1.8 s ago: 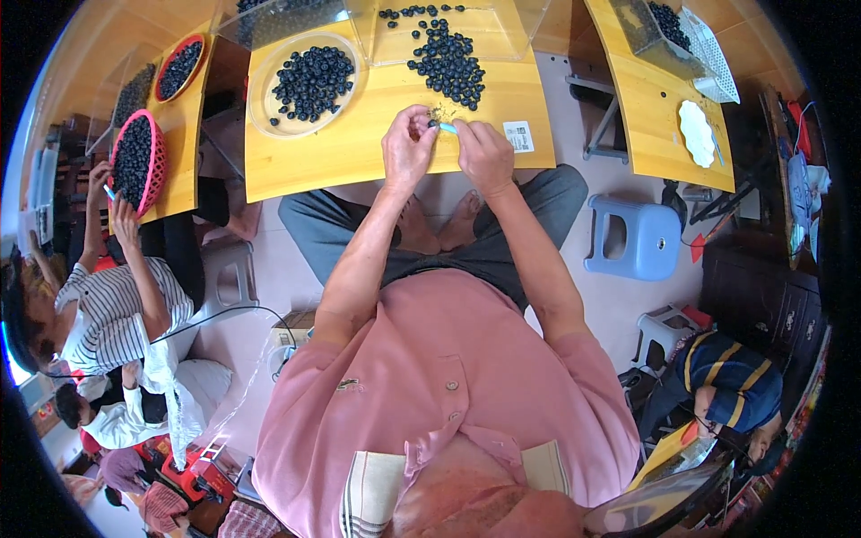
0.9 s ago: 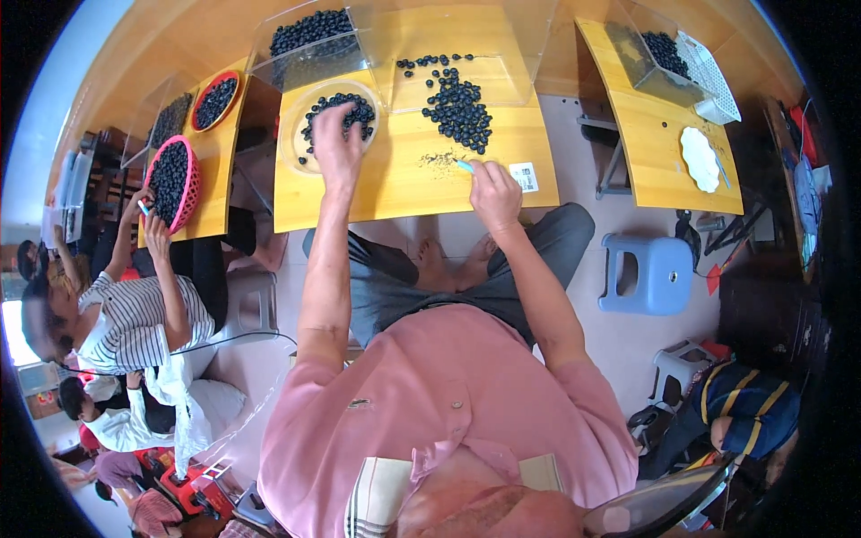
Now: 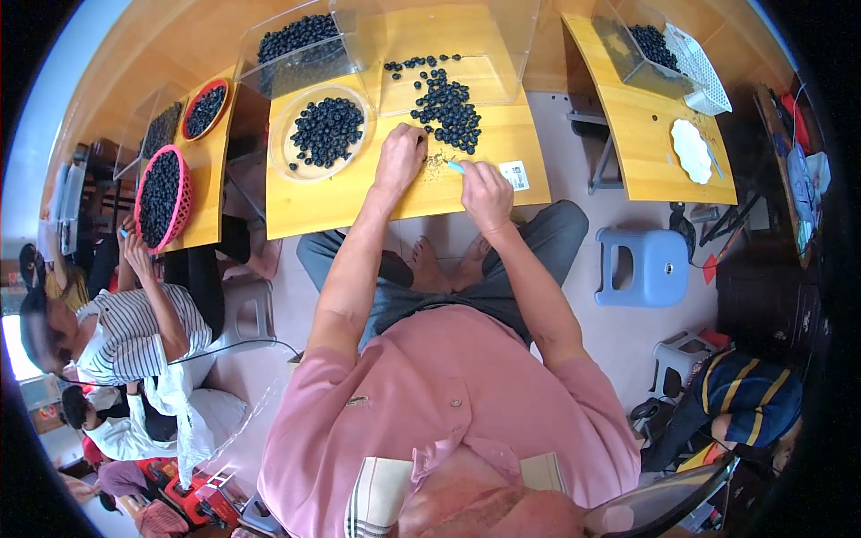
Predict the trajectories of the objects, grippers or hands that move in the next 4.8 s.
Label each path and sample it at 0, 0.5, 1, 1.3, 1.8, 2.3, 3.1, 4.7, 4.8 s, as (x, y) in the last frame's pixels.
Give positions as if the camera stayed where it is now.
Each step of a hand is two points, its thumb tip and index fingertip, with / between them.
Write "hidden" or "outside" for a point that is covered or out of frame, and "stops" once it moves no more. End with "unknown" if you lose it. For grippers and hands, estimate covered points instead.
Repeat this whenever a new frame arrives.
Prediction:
small black bead: (421, 139) (426, 157) (434, 166) (438, 169) (434, 169) (434, 169) hidden hidden hidden
left hand: (422, 142)/(424, 134) (427, 162)/(427, 153) (438, 169)/(432, 156) (439, 174)/(434, 159) (437, 172)/(427, 158) (439, 173)/(430, 156) (412, 139)/(414, 126) (437, 170)/(430, 161) (437, 172)/(431, 161)

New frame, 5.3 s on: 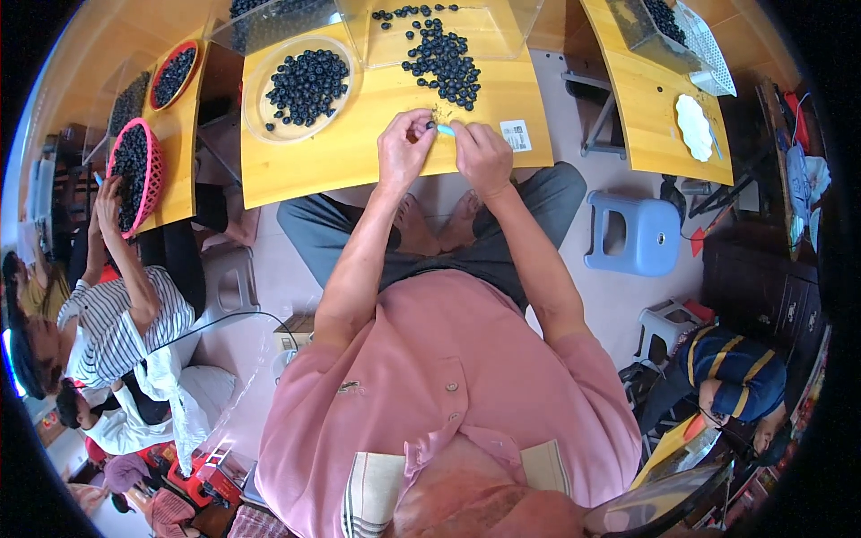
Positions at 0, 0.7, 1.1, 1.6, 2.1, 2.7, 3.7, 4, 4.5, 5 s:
small black bead: (430, 125) (428, 123) (361, 101) hidden hidden hidden hidden hidden hidden hidden
small black bead: hidden hidden hidden (420, 84) (399, 96) (423, 124) (429, 125) (427, 123) hidden hidden
left hand: (434, 129)/(427, 112) (430, 128)/(423, 113) (362, 104)/(358, 96) (420, 91)/(421, 77) (405, 101)/(402, 92) (428, 129)/(422, 113) (433, 130)/(424, 113) (429, 129)/(426, 120) (391, 85)/(393, 69) (424, 94)/(422, 85)

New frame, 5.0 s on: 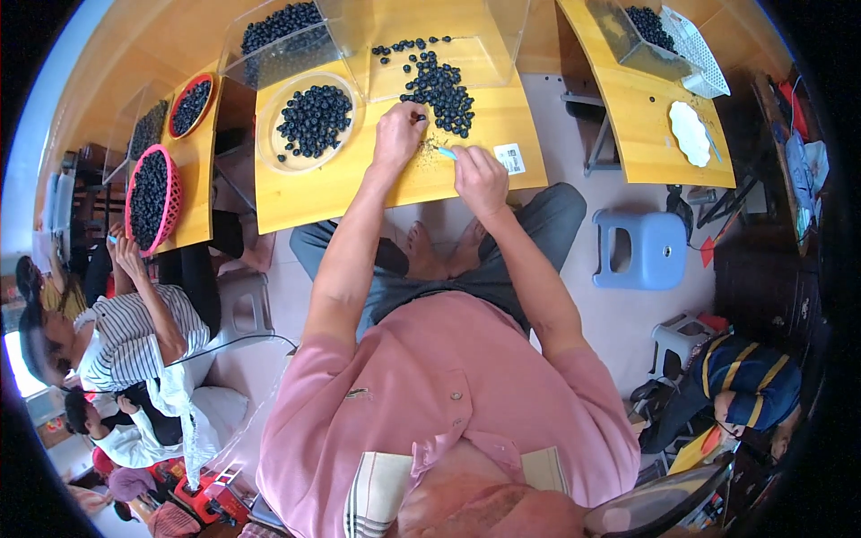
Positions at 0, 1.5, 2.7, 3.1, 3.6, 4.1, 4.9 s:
small black bead: (421, 117) (426, 153) (422, 152) hidden hidden hidden hidden
small black bead: hidden hidden hidden hidden (430, 109) (408, 124) (429, 154)
left hand: (424, 124)/(421, 115) (430, 156)/(417, 139) (428, 156)/(419, 141) (369, 141)/(363, 134) (429, 115)/(431, 100) (414, 130)/(411, 119) (431, 158)/(426, 142)

